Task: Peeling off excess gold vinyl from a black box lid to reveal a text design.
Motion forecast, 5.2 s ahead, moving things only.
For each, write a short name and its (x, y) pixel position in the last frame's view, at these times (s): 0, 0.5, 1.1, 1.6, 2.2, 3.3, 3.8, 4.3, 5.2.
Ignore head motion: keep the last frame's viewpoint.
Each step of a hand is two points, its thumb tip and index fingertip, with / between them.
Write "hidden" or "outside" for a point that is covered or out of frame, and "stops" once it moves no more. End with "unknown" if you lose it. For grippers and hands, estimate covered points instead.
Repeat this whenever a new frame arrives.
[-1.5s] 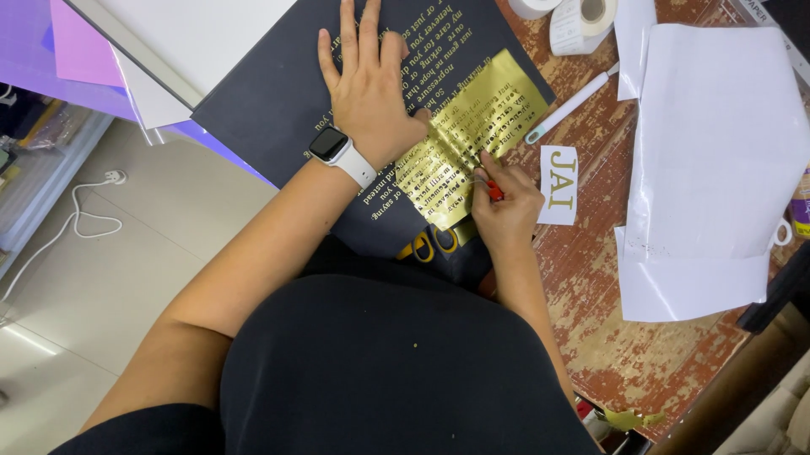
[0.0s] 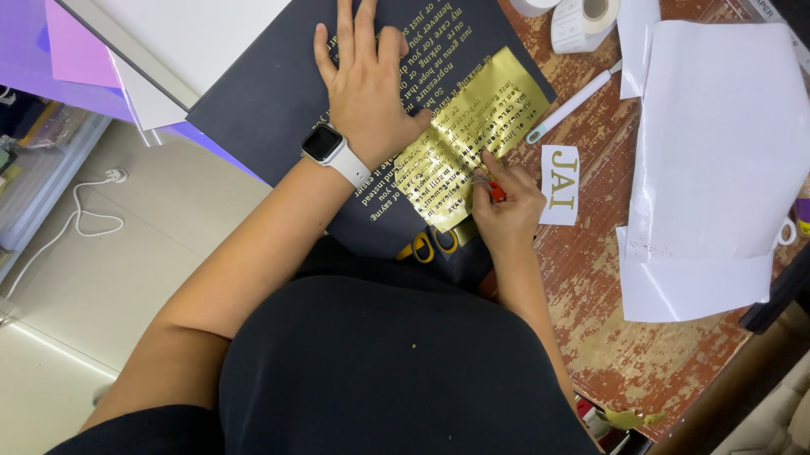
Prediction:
left hand: (424, 113)/(400, 60) (422, 113)/(396, 64) (420, 104)/(399, 68) (420, 111)/(400, 67) (420, 112)/(398, 68) (428, 108)/(419, 37) (427, 110)/(418, 36) (428, 110)/(419, 38) (468, 66)/(457, 37)

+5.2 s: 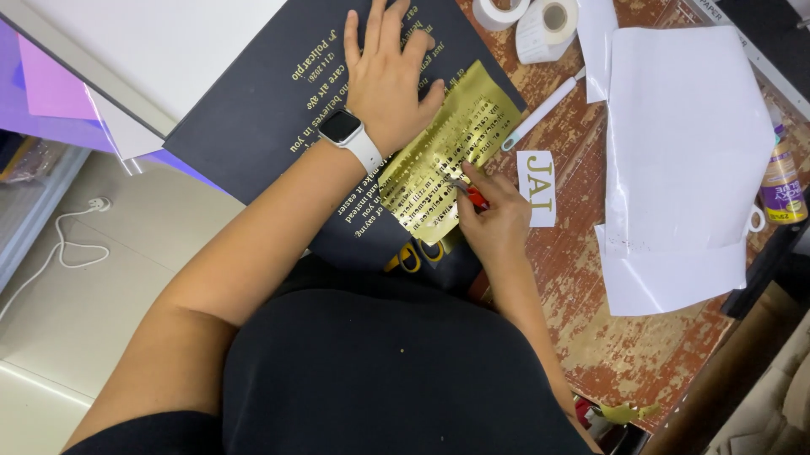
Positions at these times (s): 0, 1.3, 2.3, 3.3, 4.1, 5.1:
gold vinyl sheet: (451, 152) (450, 152) (451, 157) (452, 157) (472, 143) (487, 145)
red-handled weeding tool: (473, 196) (474, 197) (479, 201) (484, 202) (489, 203) (585, 219)
left hand: (438, 80)/(426, 53) (444, 82)/(426, 14) (444, 80)/(425, 27) (428, 108)/(422, 36) (452, 260)/(481, 163) (459, 239)/(479, 160)
right hand: (462, 185)/(468, 163) (464, 189)/(468, 168) (464, 195)/(473, 172) (467, 194)/(473, 172) (470, 194)/(471, 176) (571, 220)/(591, 197)

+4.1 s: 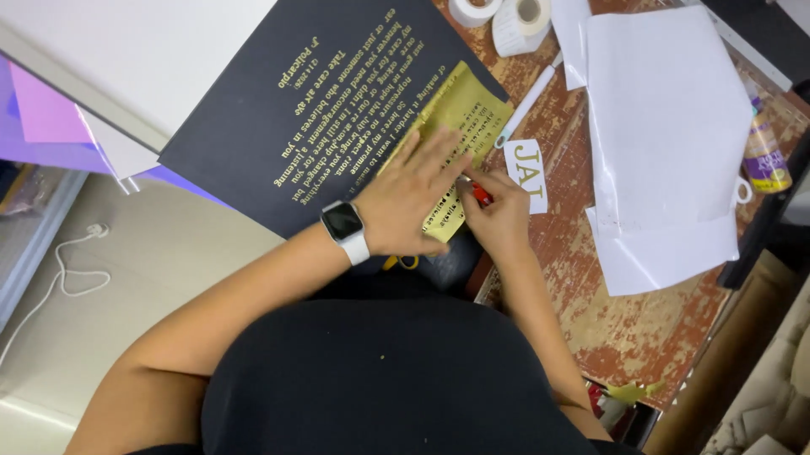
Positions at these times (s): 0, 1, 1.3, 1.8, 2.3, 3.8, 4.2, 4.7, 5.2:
gold vinyl sheet: (458, 136) (473, 136) (478, 135) (452, 127) (439, 122) (420, 97) (422, 98) (420, 97) (416, 93)
red-handled weeding tool: (480, 193) (573, 202) (573, 213) (572, 231) stops
yellow squeegee with black edge: hidden hidden hidden hidden hidden (423, 159) (420, 158) (431, 136) (437, 151)
black box lid with gold lettering: (337, 129) (337, 129) (347, 114) (365, 106) (362, 109) (354, 106) stops
left hand: (449, 251)/(469, 155) (453, 230)/(466, 152) (466, 227)/(469, 142) (439, 200)/(438, 134) (415, 175)/(425, 128) (400, 156)/(408, 109) (404, 157)/(412, 109) (396, 149)/(403, 103) (384, 147)/(393, 102)
right hand: (461, 187)/(460, 169) (561, 204)/(578, 180) (531, 215)/(555, 191) (377, 279)/(397, 256) (377, 274)/(391, 249) (406, 165)/(431, 127) (406, 167)/(432, 130) (416, 146)/(444, 113) (422, 160)/(452, 125)

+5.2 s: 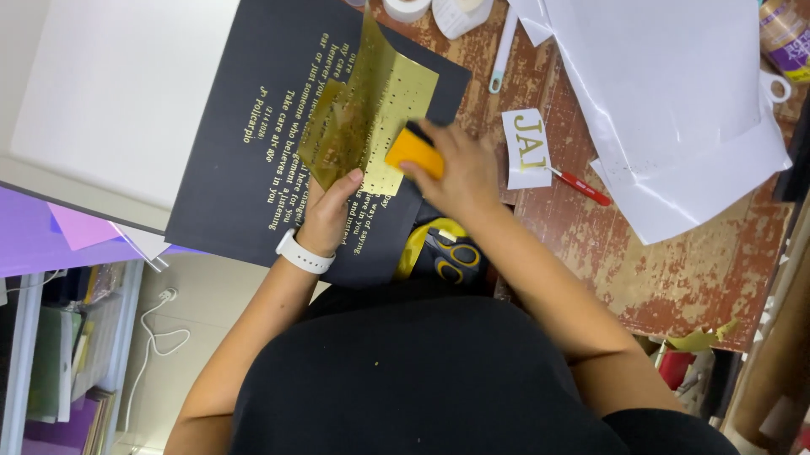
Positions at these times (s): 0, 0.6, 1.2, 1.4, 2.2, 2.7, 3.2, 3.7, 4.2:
gold vinyl sheet: (371, 107) (370, 111) (372, 110) (370, 110) (409, 110) (406, 127) (405, 133) (409, 133) (414, 134)
yellow squeegee with black edge: (416, 152) (391, 168) (385, 174) (385, 177) (536, 148) stops
black box lid with gold lettering: (316, 134) (317, 139) (317, 139) (316, 139) (307, 148) (297, 163) stops
left hand: (356, 167)/(352, 123) (359, 170)/(350, 123) (361, 169)/(346, 122) (361, 169)/(349, 123) (416, 199)/(405, 129) (441, 218)/(396, 126) (316, 149)/(307, 124) (322, 183)/(323, 173) (321, 184)/(321, 172)
right hand: (399, 166)/(418, 125) (378, 183)/(390, 138) (373, 192)/(383, 147) (372, 194)/(383, 149) (413, 152)/(417, 153) (423, 167)/(428, 163) (421, 171)/(431, 175) (424, 173)/(433, 172) (430, 170)/(439, 169)

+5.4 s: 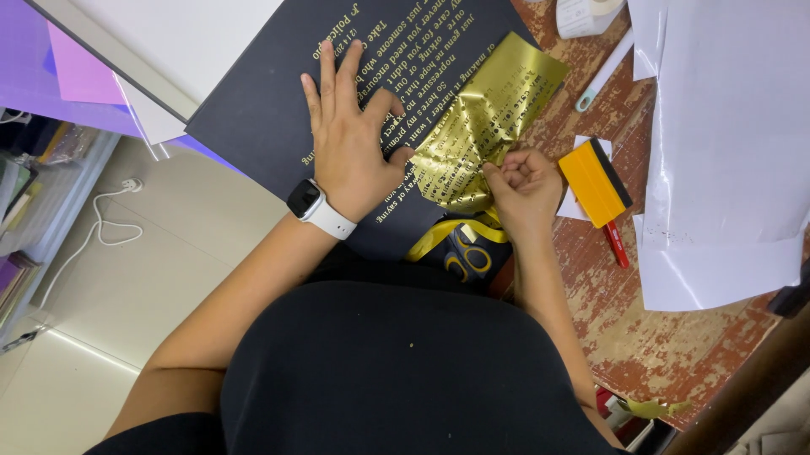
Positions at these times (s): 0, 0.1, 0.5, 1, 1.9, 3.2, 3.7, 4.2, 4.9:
right hand: (485, 169)/(497, 167) (486, 169)/(497, 171) (487, 171)/(499, 175) (489, 174)/(500, 172) (492, 175)/(506, 174) (493, 177)/(509, 174) stops

